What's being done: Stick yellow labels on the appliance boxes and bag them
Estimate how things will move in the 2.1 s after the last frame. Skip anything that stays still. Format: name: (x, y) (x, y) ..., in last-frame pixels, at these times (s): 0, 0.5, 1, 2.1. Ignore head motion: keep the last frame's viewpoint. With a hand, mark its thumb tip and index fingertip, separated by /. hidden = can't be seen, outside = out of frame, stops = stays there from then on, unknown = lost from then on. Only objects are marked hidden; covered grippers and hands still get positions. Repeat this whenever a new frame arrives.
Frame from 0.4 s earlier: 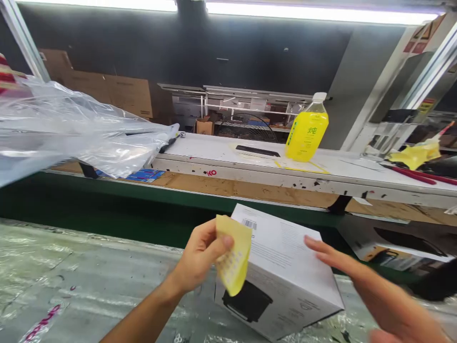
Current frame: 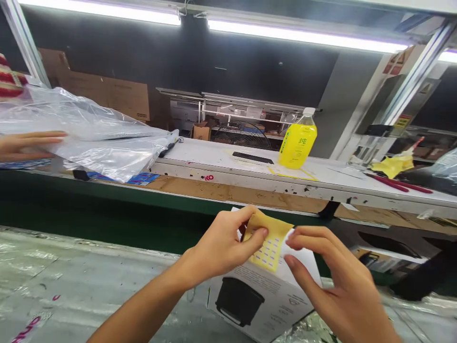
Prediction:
yellow label sheet: (267, 239) (271, 242) (266, 229) (227, 205)
white appliance box: (264, 286) (264, 286) (264, 286) (256, 281)
left hand: (266, 231)/(261, 234) (263, 235)/(282, 223) (265, 231)/(271, 208) (230, 205)/(225, 195)
right hand: (293, 256)/(291, 248) (285, 235)/(282, 232) (281, 232)/(275, 227) (249, 246)/(255, 254)

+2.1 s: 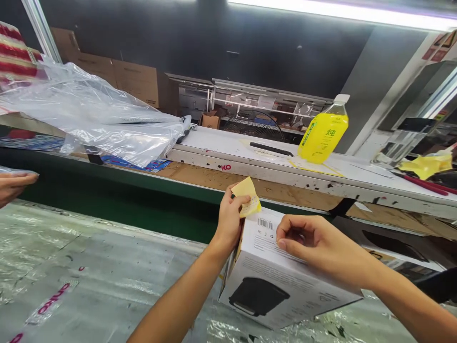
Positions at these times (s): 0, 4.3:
yellow label sheet: (247, 196) (243, 262)
left hand: (252, 197)/(244, 186) (247, 257)/(244, 257)
right hand: (275, 239)/(280, 247) (290, 240)/(294, 233)

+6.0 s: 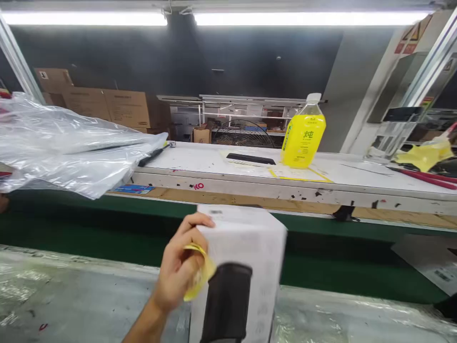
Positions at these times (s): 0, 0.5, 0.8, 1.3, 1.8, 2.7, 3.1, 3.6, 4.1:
yellow label sheet: (199, 271) outside (188, 279) (188, 271) (197, 270) (179, 266) (139, 228) (163, 284) (163, 285)
white appliance box: (238, 276) outside (214, 332) (208, 317) stops
left hand: (204, 256)/(205, 263) outside/(215, 340) (183, 263)/(187, 269) (187, 255)/(190, 222) (182, 255)/(193, 233) (169, 255)/(177, 249) (119, 224)/(122, 220) (156, 279)/(159, 278) (158, 278)/(161, 277)

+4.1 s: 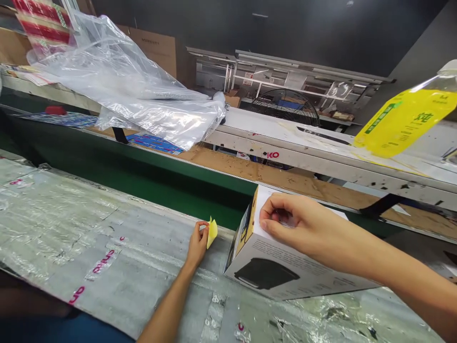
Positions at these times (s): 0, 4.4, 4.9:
yellow label sheet: (211, 232) (275, 240) (272, 235)
white appliance box: hidden (395, 251) (304, 223)
left hand: (209, 227)/(208, 226) (281, 235)/(272, 226) (274, 227)/(272, 222)
right hand: (264, 221)/(265, 229) (349, 246)/(364, 235) (342, 234)/(353, 231)

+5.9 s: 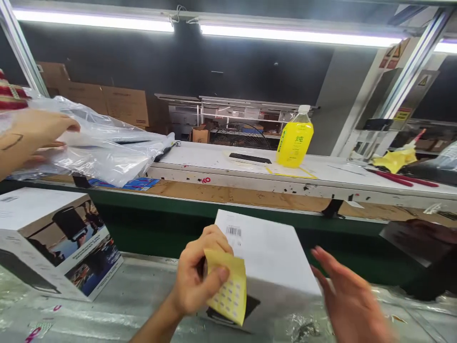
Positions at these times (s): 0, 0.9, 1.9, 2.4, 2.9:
yellow label sheet: (228, 286) (253, 249) (257, 247) (254, 241) (173, 297)
white appliance box: (263, 272) (234, 295) stops
left hand: (227, 270)/(225, 275) (249, 246)/(254, 217) (247, 236)/(256, 229) (240, 228)/(246, 220) (167, 289)/(165, 295)
right hand: (363, 310)/(328, 261) (269, 245)/(264, 243) (257, 246)/(250, 243) (252, 242)/(248, 249) (212, 256)/(205, 266)

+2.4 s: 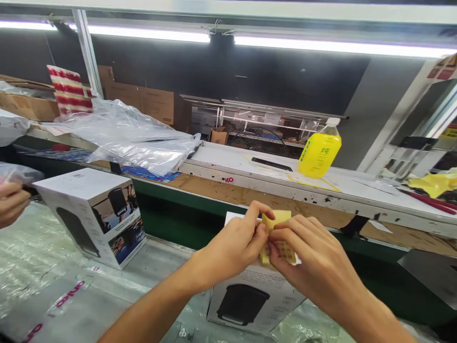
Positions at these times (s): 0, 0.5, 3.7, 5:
yellow label sheet: (278, 237) (191, 279) (155, 125) (134, 142)
left hand: (264, 225)/(271, 219) (186, 271)/(183, 275) (171, 126)/(165, 124) (148, 138)/(145, 138)
right hand: (276, 238)/(272, 243) (236, 246)/(231, 252) (314, 198)/(300, 194) (247, 95)/(244, 96)

